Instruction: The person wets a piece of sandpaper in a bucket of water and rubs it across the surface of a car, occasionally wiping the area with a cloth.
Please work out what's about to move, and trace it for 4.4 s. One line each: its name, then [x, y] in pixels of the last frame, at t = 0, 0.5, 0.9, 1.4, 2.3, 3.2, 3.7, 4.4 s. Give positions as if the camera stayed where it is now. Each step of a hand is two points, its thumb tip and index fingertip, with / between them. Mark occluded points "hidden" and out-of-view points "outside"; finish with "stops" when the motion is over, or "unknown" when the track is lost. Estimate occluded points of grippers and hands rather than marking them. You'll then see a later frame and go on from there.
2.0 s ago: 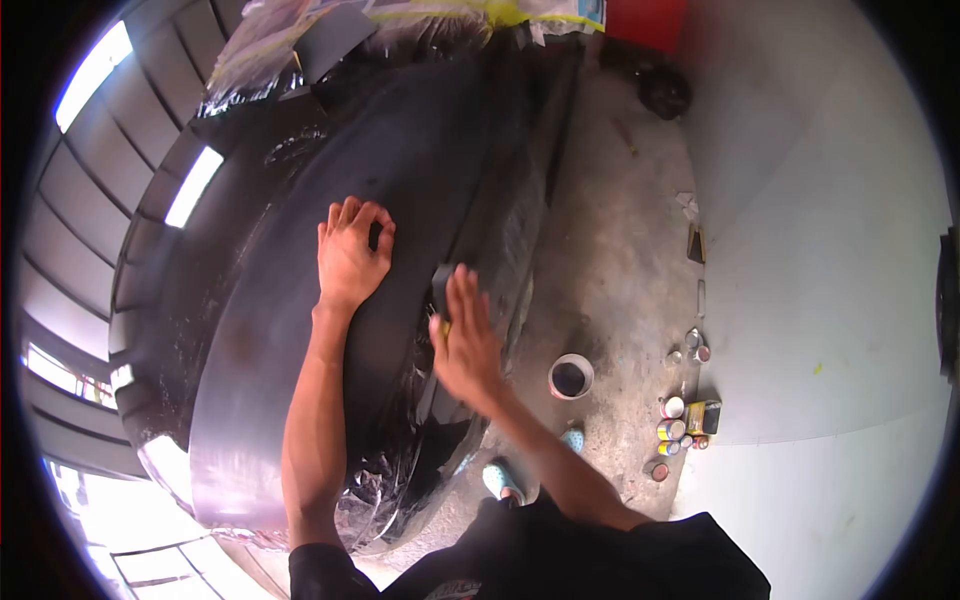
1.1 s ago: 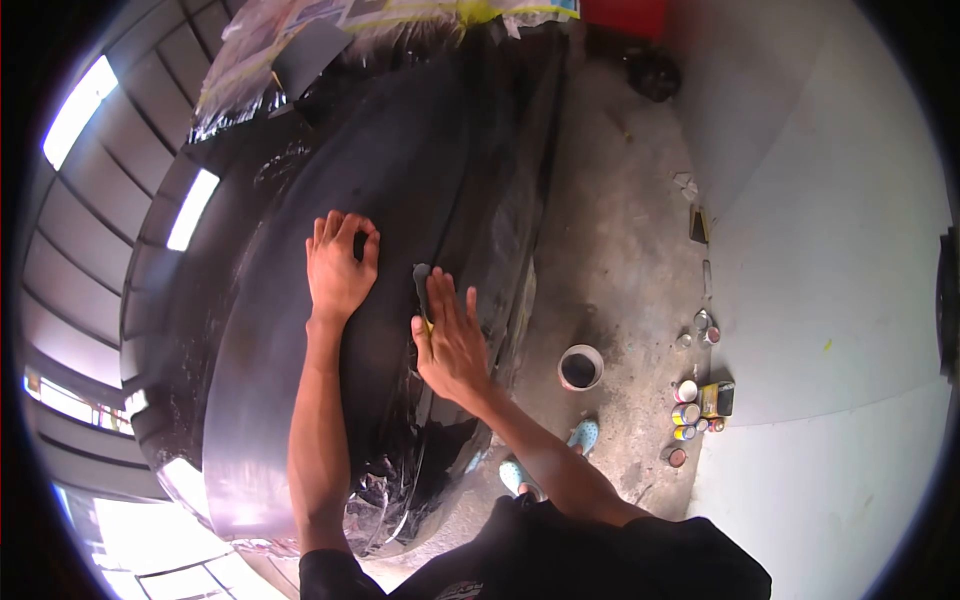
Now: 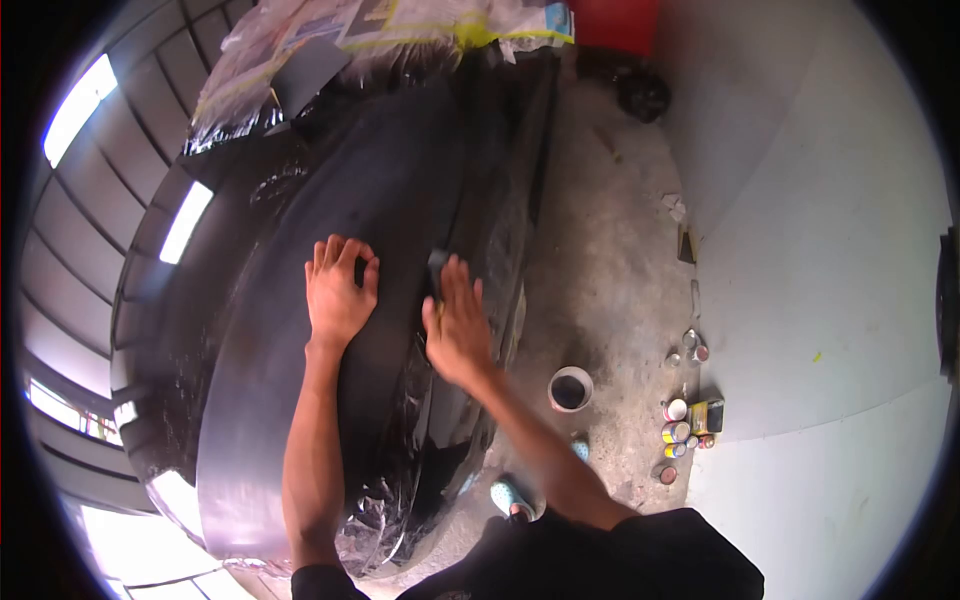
gray sandpaper on a sanding block: [437, 276] [433, 287] [447, 245] [448, 244] [450, 242] [424, 321] [423, 331] [441, 281]
right hand: [429, 300]/[451, 266] [426, 309]/[448, 272] [439, 268]/[457, 235] unknown

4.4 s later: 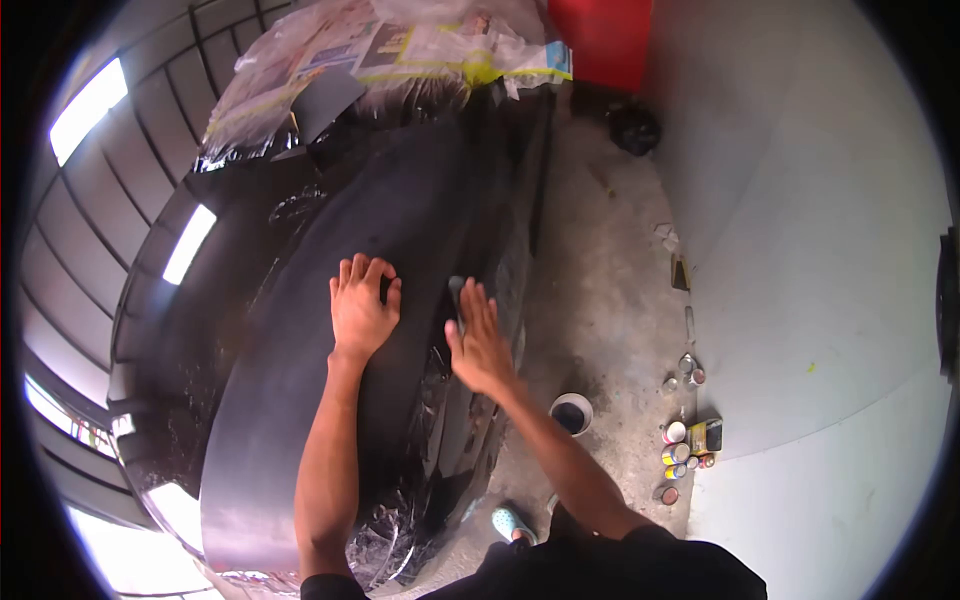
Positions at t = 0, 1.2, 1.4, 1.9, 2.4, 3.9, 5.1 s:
gray sandpaper on a sanding block: [456, 300] [447, 337] [456, 292] [438, 355] [439, 362] [459, 285] [448, 332]
right hand: [446, 325]/[465, 292] [442, 358]/[456, 320] [447, 314]/[462, 279] [434, 375]/[444, 334] [433, 381]/[444, 340] [450, 312]/[467, 278] [445, 352]/[461, 312]

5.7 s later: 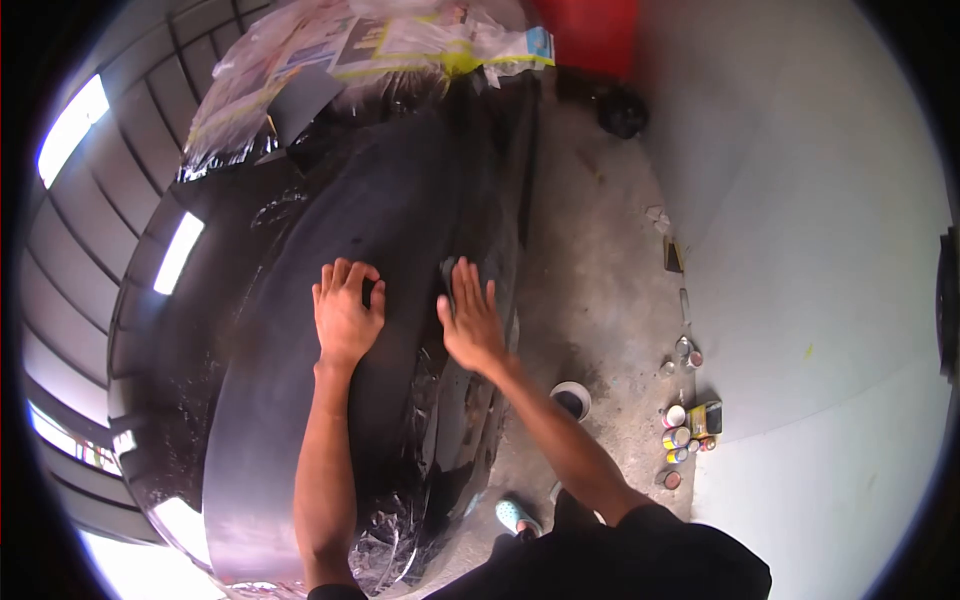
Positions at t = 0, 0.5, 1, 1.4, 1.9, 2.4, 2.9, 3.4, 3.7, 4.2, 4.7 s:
gray sandpaper on a sanding block: [447, 279] [447, 286] [444, 303] [445, 283] [453, 261] [429, 322] [437, 291] [446, 253] [441, 277] [442, 280] [419, 366]
right hand: [440, 301]/[461, 266] [437, 304]/[460, 272] [437, 323]/[458, 286] [441, 298]/[462, 265] [439, 284]/[462, 255] [416, 343]/[439, 305] [429, 307]/[450, 273] [434, 279]/[457, 252] [431, 294]/[453, 261] [425, 306]/[452, 273] [412, 394]/[432, 350]

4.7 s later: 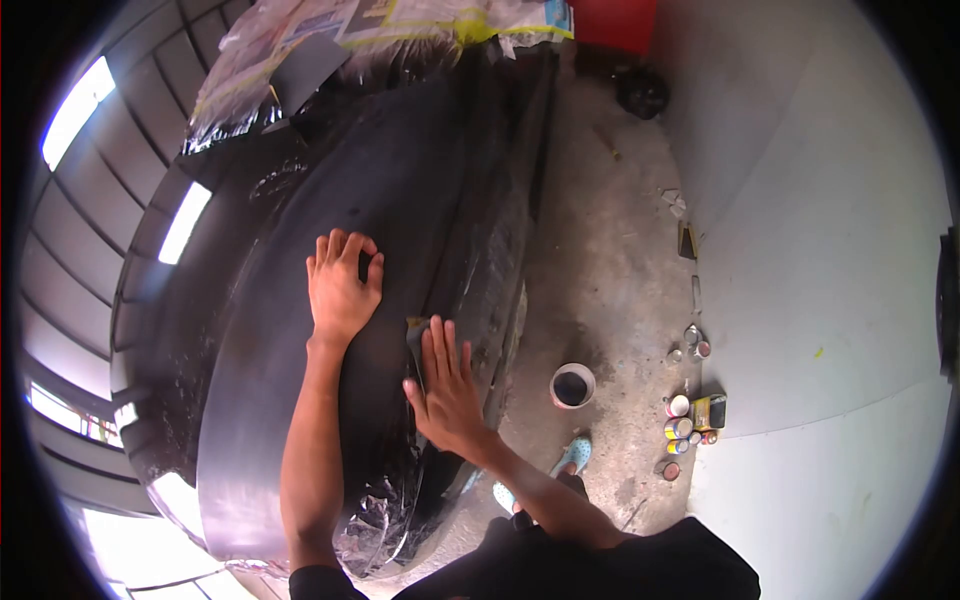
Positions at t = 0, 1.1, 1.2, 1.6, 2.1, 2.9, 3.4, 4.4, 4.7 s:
gray sandpaper on a sanding block: [415, 348] [417, 353] [419, 359] [419, 369] [425, 328] [442, 348] [422, 425] [428, 388] [431, 413]
right hand: [407, 377]/[430, 331] [415, 375]/[421, 329] [421, 383]/[425, 337] [414, 393]/[429, 345] [418, 351]/[439, 302] [420, 380]/[449, 337] [405, 452]/[431, 407] [418, 410]/[440, 365] [423, 424]/[438, 382]

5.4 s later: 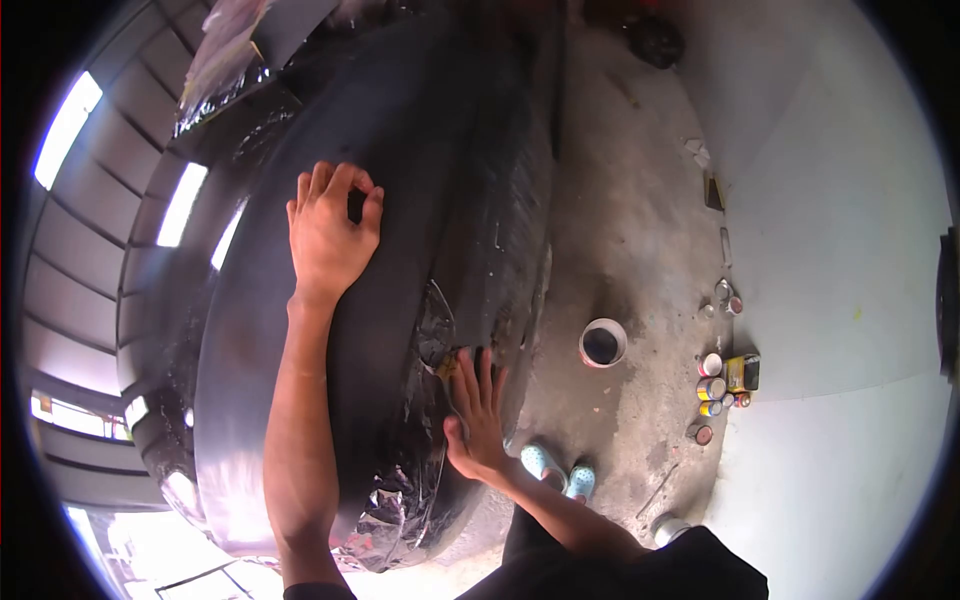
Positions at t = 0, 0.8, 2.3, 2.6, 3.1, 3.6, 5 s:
gray sandpaper on a sanding block: [450, 384] [463, 310] [484, 207] [506, 227] hidden hidden [492, 219]
left hand: [369, 195]/[363, 191] [371, 198]/[363, 196] [371, 195]/[360, 187] [372, 192]/[359, 177] [382, 192]/[363, 166] [384, 189]/[365, 162] [375, 191]/[363, 175]
right hand: [442, 418]/[458, 358] [451, 343]/[473, 278] [479, 232]/[499, 186] [481, 238]/[514, 202] [504, 173]/[524, 158] [505, 219]/[534, 195] [477, 233]/[507, 185]

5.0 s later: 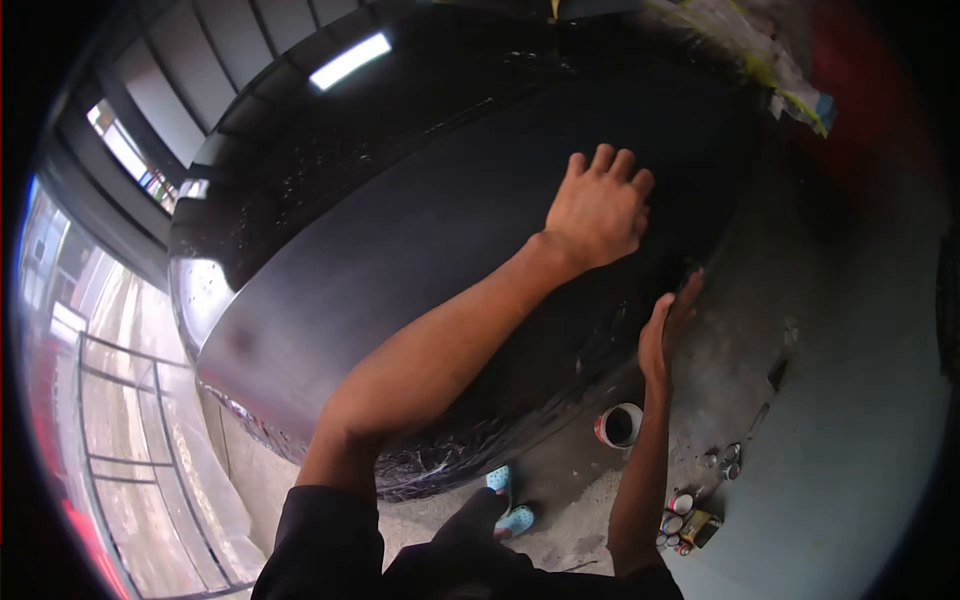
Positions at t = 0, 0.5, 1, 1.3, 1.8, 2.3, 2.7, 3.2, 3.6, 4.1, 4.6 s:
gray sandpaper on a sanding block: [677, 289] [699, 259] [664, 296] [622, 347] [633, 324] [692, 256] [691, 253] [683, 279] [687, 284] [661, 330] [620, 375]
right hand: [667, 293]/[698, 272] [688, 258]/[713, 247] [650, 312]/[685, 286] [601, 363]/[647, 334] [611, 338]/[664, 310] [671, 276]/[702, 257] [676, 271]/[702, 253] [662, 290]/[701, 273] [658, 305]/[695, 289] [640, 340]/[680, 322] [598, 377]/[647, 363]

